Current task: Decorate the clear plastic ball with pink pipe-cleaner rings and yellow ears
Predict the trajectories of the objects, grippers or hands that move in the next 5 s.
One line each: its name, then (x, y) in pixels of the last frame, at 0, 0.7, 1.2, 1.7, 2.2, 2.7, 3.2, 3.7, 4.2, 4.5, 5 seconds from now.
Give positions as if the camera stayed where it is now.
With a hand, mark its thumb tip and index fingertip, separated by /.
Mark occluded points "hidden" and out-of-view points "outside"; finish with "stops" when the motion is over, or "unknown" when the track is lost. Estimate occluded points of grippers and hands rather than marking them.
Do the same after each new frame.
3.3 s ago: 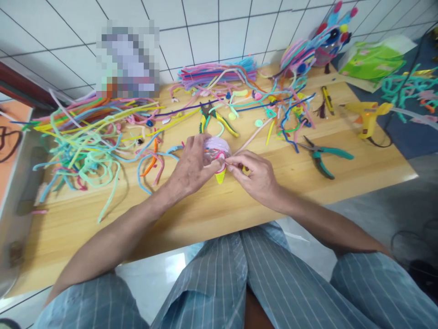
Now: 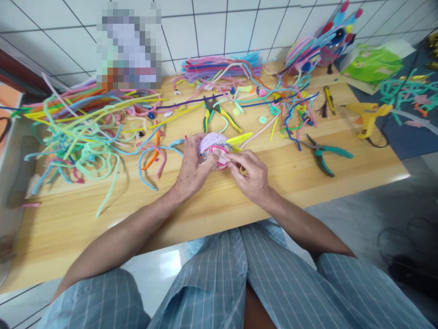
left hand: (217, 151)/(207, 138) (218, 152)/(207, 139) (218, 156)/(209, 138) (220, 160)/(209, 138) (219, 158)/(211, 139) (220, 159)/(213, 140) (221, 160)/(215, 139) (222, 158)/(214, 140) (222, 159)/(214, 140) (222, 155)/(213, 140) (219, 156)/(212, 138)

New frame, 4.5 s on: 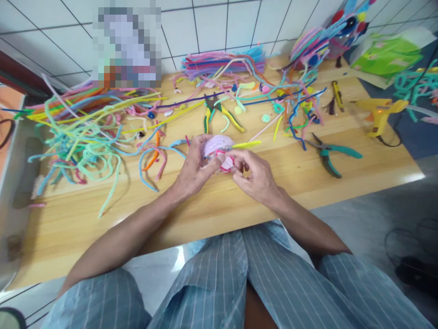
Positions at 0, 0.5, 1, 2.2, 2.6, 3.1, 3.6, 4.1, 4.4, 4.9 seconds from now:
yellow hot glue gun: (381, 111) (381, 111) (381, 111) (389, 109) (381, 96) (273, 143) (263, 150) (262, 152) stops
left hand: (222, 157)/(213, 141) (220, 157)/(213, 139) (223, 161)/(213, 137) (227, 165)/(213, 135) (228, 165)/(217, 134) (232, 166)/(218, 135) stops
right hand: (235, 169)/(224, 158) (233, 166)/(227, 165) (231, 166)/(226, 165) (364, 112)/(385, 119) (355, 113)/(357, 106) (275, 156)/(275, 153) (270, 161)/(268, 159) (270, 162)/(263, 157) stops

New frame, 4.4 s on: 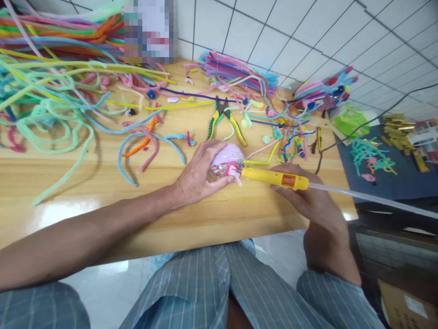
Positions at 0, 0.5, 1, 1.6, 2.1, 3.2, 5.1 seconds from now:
plastic ball decorated with lilac, pink and yellow pipe cleaners: (228, 162) (228, 162) (228, 162) (228, 162) (228, 162) (214, 137) (216, 135)
yellow hot glue gun: (277, 178) (277, 178) (277, 178) (277, 179) (277, 180) (262, 145) (346, 146)
left hand: (232, 178)/(230, 144) (232, 179)/(230, 144) (233, 179)/(231, 144) (232, 179)/(230, 145) (232, 179)/(231, 145) (220, 154)/(214, 120) (218, 149)/(216, 118)
right hand: (272, 185)/(265, 178) (271, 185)/(266, 177) (271, 186)/(266, 177) (273, 186)/(267, 177) (272, 186)/(265, 177) (259, 154)/(252, 147) (334, 153)/(344, 160)

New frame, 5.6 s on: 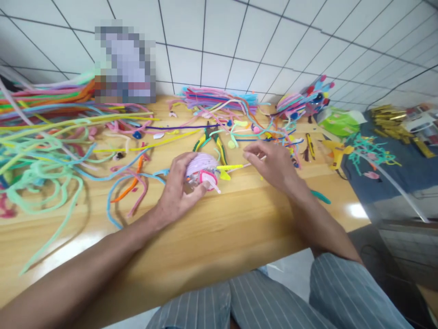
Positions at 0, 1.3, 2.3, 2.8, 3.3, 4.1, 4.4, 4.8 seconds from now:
yellow utility knife: (310, 146) (310, 146) (320, 133) (231, 171) (229, 176) stops
right hand: (244, 154)/(240, 156) (317, 153)/(313, 152) (331, 131)/(321, 130) (236, 181)/(231, 173) (237, 180)/(227, 178) stops

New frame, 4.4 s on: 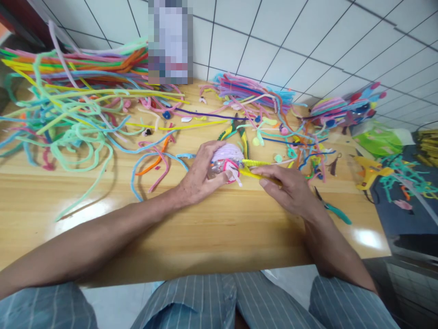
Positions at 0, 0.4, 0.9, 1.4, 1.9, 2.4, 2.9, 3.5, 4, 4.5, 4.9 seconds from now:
yellow utility knife: (252, 175) (250, 174) (249, 174) (250, 174) (249, 181) (249, 177) (259, 172) (316, 154) (372, 149) (362, 160) (350, 171)
left hand: (230, 174)/(228, 145) (230, 174)/(229, 146) (229, 174)/(228, 145) (229, 174)/(228, 144) (230, 174)/(228, 145) (232, 172)/(228, 145) (231, 171)/(227, 146) (225, 171)/(222, 145) (223, 168)/(219, 143) (227, 170)/(223, 145) (226, 170)/(224, 145)
right hand: (260, 180)/(250, 174) (259, 179)/(249, 174) (258, 179)/(247, 173) (258, 178)/(248, 173) (244, 191)/(234, 175) (243, 187)/(229, 173) (251, 183)/(239, 171) (309, 162)/(283, 154) (362, 144)/(351, 151) (302, 162)/(303, 148) (233, 183)/(226, 171)

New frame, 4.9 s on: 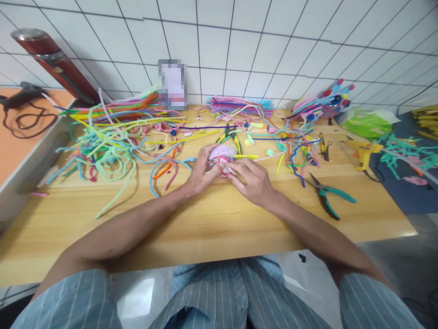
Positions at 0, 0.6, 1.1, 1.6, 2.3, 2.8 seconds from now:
right hand: (230, 174)/(222, 164) (230, 176)/(222, 167) (230, 176)/(223, 167) (232, 173)/(224, 169) (231, 175)/(223, 167) (325, 127)/(305, 144)

